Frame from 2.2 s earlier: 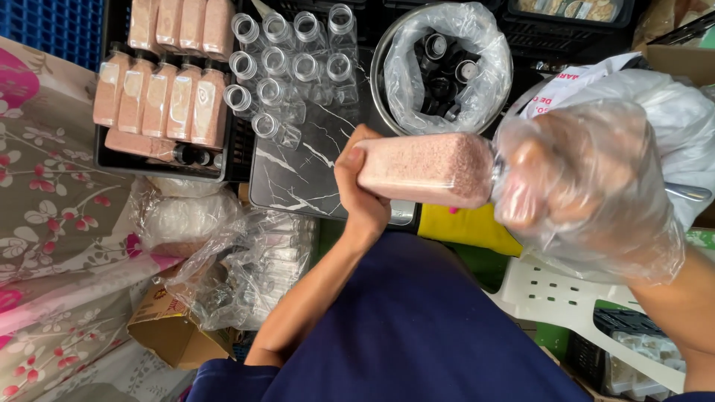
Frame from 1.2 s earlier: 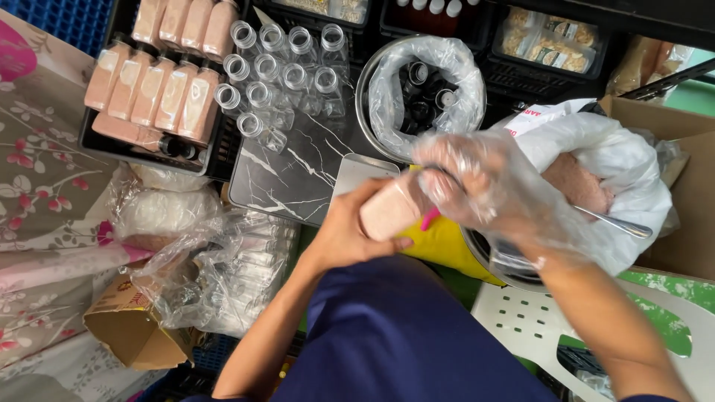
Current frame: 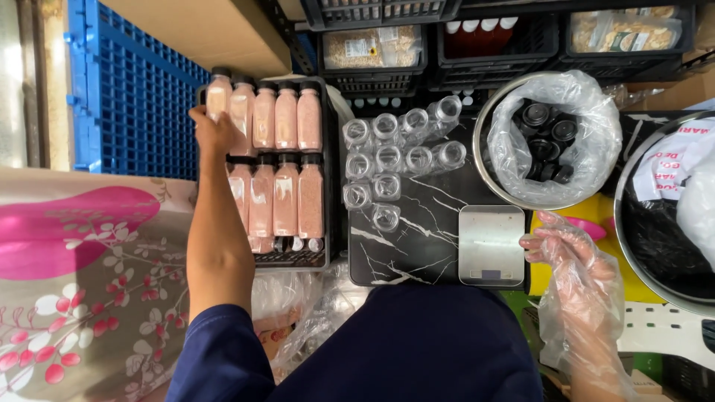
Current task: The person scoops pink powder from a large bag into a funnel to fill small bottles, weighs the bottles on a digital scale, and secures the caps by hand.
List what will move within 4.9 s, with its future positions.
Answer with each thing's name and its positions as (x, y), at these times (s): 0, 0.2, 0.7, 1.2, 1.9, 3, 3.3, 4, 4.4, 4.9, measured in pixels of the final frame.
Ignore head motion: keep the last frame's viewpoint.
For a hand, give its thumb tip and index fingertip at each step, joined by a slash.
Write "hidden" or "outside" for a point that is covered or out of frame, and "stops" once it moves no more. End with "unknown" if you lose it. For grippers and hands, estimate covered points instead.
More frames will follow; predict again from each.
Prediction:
black-capped bottle of pink powder: (219, 98) (219, 97) (224, 113) stops
clear uncapped plastic bottle: (385, 217) (385, 217) (385, 217) (396, 222) (672, 233) (589, 249) (611, 252) hidden hidden hidden
pink plastic funnel: (585, 230) (585, 230) (585, 230) (585, 230) (585, 230) outside outside (648, 207) (611, 211) (625, 218)
left hand: (220, 111)/(206, 110) (222, 125)/(210, 112) (374, 217)/(328, 180) (416, 225)/(385, 217) (684, 250)/(672, 208) (611, 255)/(604, 217) (650, 260)/(635, 225) (657, 248)/(645, 214) (624, 249)/(616, 208) (630, 254)/(624, 209)
right hand: (550, 241)/(536, 237) (534, 235)/(522, 232) (476, 233)/(466, 226) (464, 235)/(458, 229) outside outside outside outside outside outside

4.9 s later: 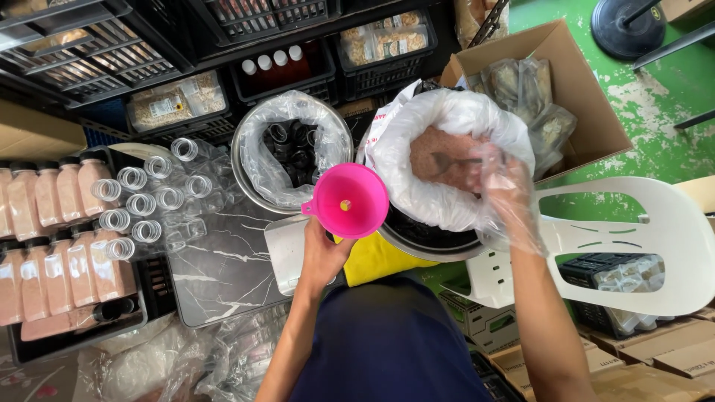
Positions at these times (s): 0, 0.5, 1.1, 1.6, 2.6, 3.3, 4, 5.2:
clear uncapped plastic bottle: hidden hidden (355, 201) (341, 201) (337, 197) (349, 200) (317, 224) (372, 204)
pink plastic funnel: (350, 201) (348, 191) (384, 175) (362, 161) (361, 167) (371, 161) (342, 191) (399, 173)
metal spoon: (467, 162) (450, 158) (477, 156) (450, 151) (459, 151) (422, 191) hidden (472, 149)
left hand: (363, 229)/(344, 194) (362, 222)/(341, 184) (374, 205)/(359, 180) (365, 200)/(349, 195) (358, 200)/(347, 171) (370, 199)/(359, 194) (342, 228)/(331, 200) (389, 205)/(373, 182)
right hand: (481, 146)/(469, 155) (466, 144)/(458, 149) (567, 129)/(524, 149) (578, 234)/(554, 188) (506, 136)/(478, 145) (454, 226)/(448, 198) (459, 143)/(466, 156) (554, 135)/(509, 129)

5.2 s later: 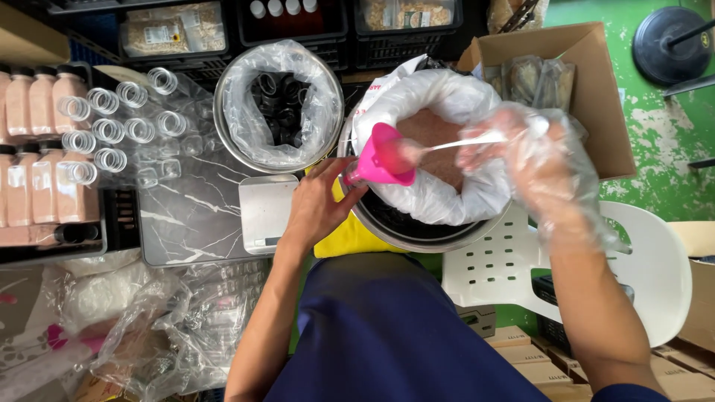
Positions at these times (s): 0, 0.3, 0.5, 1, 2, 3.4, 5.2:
clear uncapped plastic bottle: (347, 182) (325, 180) (312, 181) (322, 181) (341, 181) hidden hidden
pink plastic funnel: (383, 156) (350, 140) (330, 141) (312, 151) (375, 156) (324, 150) (307, 149)
metal spoon: (452, 144) (404, 163) (507, 110) (449, 139) (448, 145) (441, 139) (459, 143)
left hand: (364, 187)/(354, 159) (351, 179)/(338, 170) (337, 181)/(323, 174) (328, 189)/(318, 163) (358, 189)/(347, 161) (332, 193)/(323, 161) (322, 195)/(317, 168)
right hand: (538, 146)/(493, 130) (449, 213)/(441, 179) (622, 155)/(566, 137) (441, 130)/(446, 131) (520, 139)/(510, 139) (470, 116)/(454, 127) (533, 138)/(514, 122)

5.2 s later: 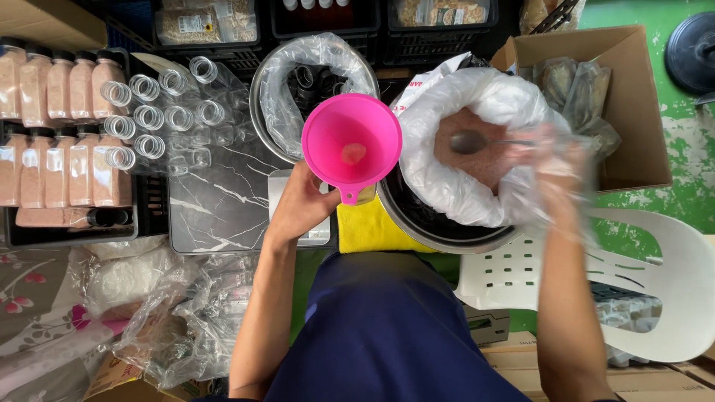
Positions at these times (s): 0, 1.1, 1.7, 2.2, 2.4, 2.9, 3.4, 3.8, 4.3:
clear uncapped plastic bottle: hidden (367, 161) (284, 200) (271, 216) (265, 223) hidden hidden hidden hidden
pink plastic funnel: (352, 142) (410, 138) (310, 179) (284, 202) (277, 199) (260, 191) (263, 190) (264, 191) (254, 188)
metal spoon: (497, 142) (533, 130) (323, 173) (280, 216) (278, 214) (267, 206) (274, 201) (278, 203) (300, 159)
left hand: (364, 189)/(360, 162) (395, 168)/(384, 138) (310, 203)/(309, 179) (306, 220)/(267, 179) (305, 230)/(246, 178) (282, 220)/(235, 166) (282, 223)/(239, 163) (283, 222)/(240, 163) (274, 215)/(230, 161)
right hand: (577, 139)/(559, 123) (618, 99)/(599, 104) (333, 141)/(338, 162) (280, 220)/(278, 209) (291, 226)/(282, 210) (293, 220)/(274, 206) (303, 214)/(283, 203) (305, 210)/(290, 204) (338, 141)/(335, 140)

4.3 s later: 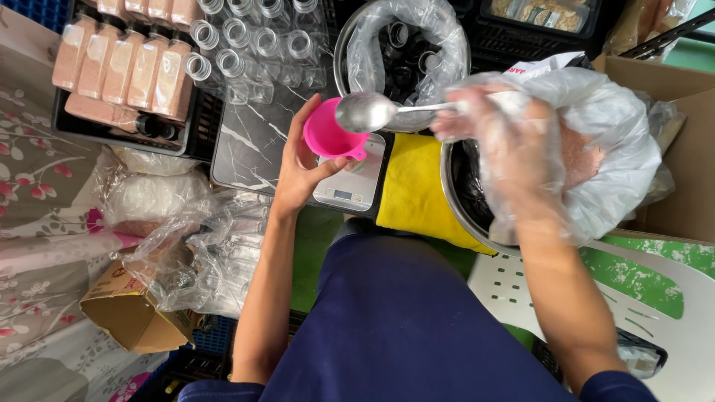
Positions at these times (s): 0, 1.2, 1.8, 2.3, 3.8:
pink plastic funnel: (334, 131) (398, 111) (488, 136) (348, 127) (345, 134)
metal spoon: (409, 108) (573, 157) (535, 152) (405, 116) (369, 157)
left hand: (349, 162)/(316, 97) (407, 161)/(373, 65) (484, 174)/(487, 103) (351, 167)/(337, 91) (338, 170)/(338, 111)
right hand: (460, 98)/(451, 98) (629, 177)/(611, 175) (648, 161)/(580, 154) (444, 111)/(433, 114) (390, 177)/(379, 160)

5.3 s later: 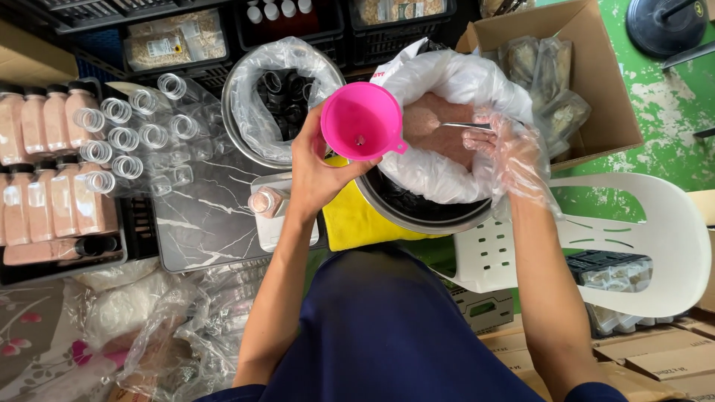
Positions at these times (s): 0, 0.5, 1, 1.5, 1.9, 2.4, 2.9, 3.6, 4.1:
pink plastic funnel: (362, 122) (358, 115) (372, 80) (378, 110) (340, 118) (292, 130) (241, 170) (242, 182) (234, 184)
metal spoon: (456, 125) (468, 121) (474, 123) (482, 120) (481, 117) (482, 125) (397, 128) (242, 173) (283, 148)
left hand: (380, 161)/(343, 99) (380, 160)/(331, 84) (397, 150)/(330, 43) (398, 173)/(338, 70) (364, 168)/(311, 87) (314, 177)/(268, 100) (259, 208)/(228, 145) (260, 215)/(232, 164) (247, 216)/(227, 165)
right hand: (501, 119)/(479, 118) (518, 121)/(499, 120) (531, 108)/(503, 118) (538, 108)/(516, 117) (536, 115)/(514, 115) (539, 122)/(516, 123) (465, 91)/(440, 114) (254, 125)/(266, 148) (330, 108)/(306, 128)

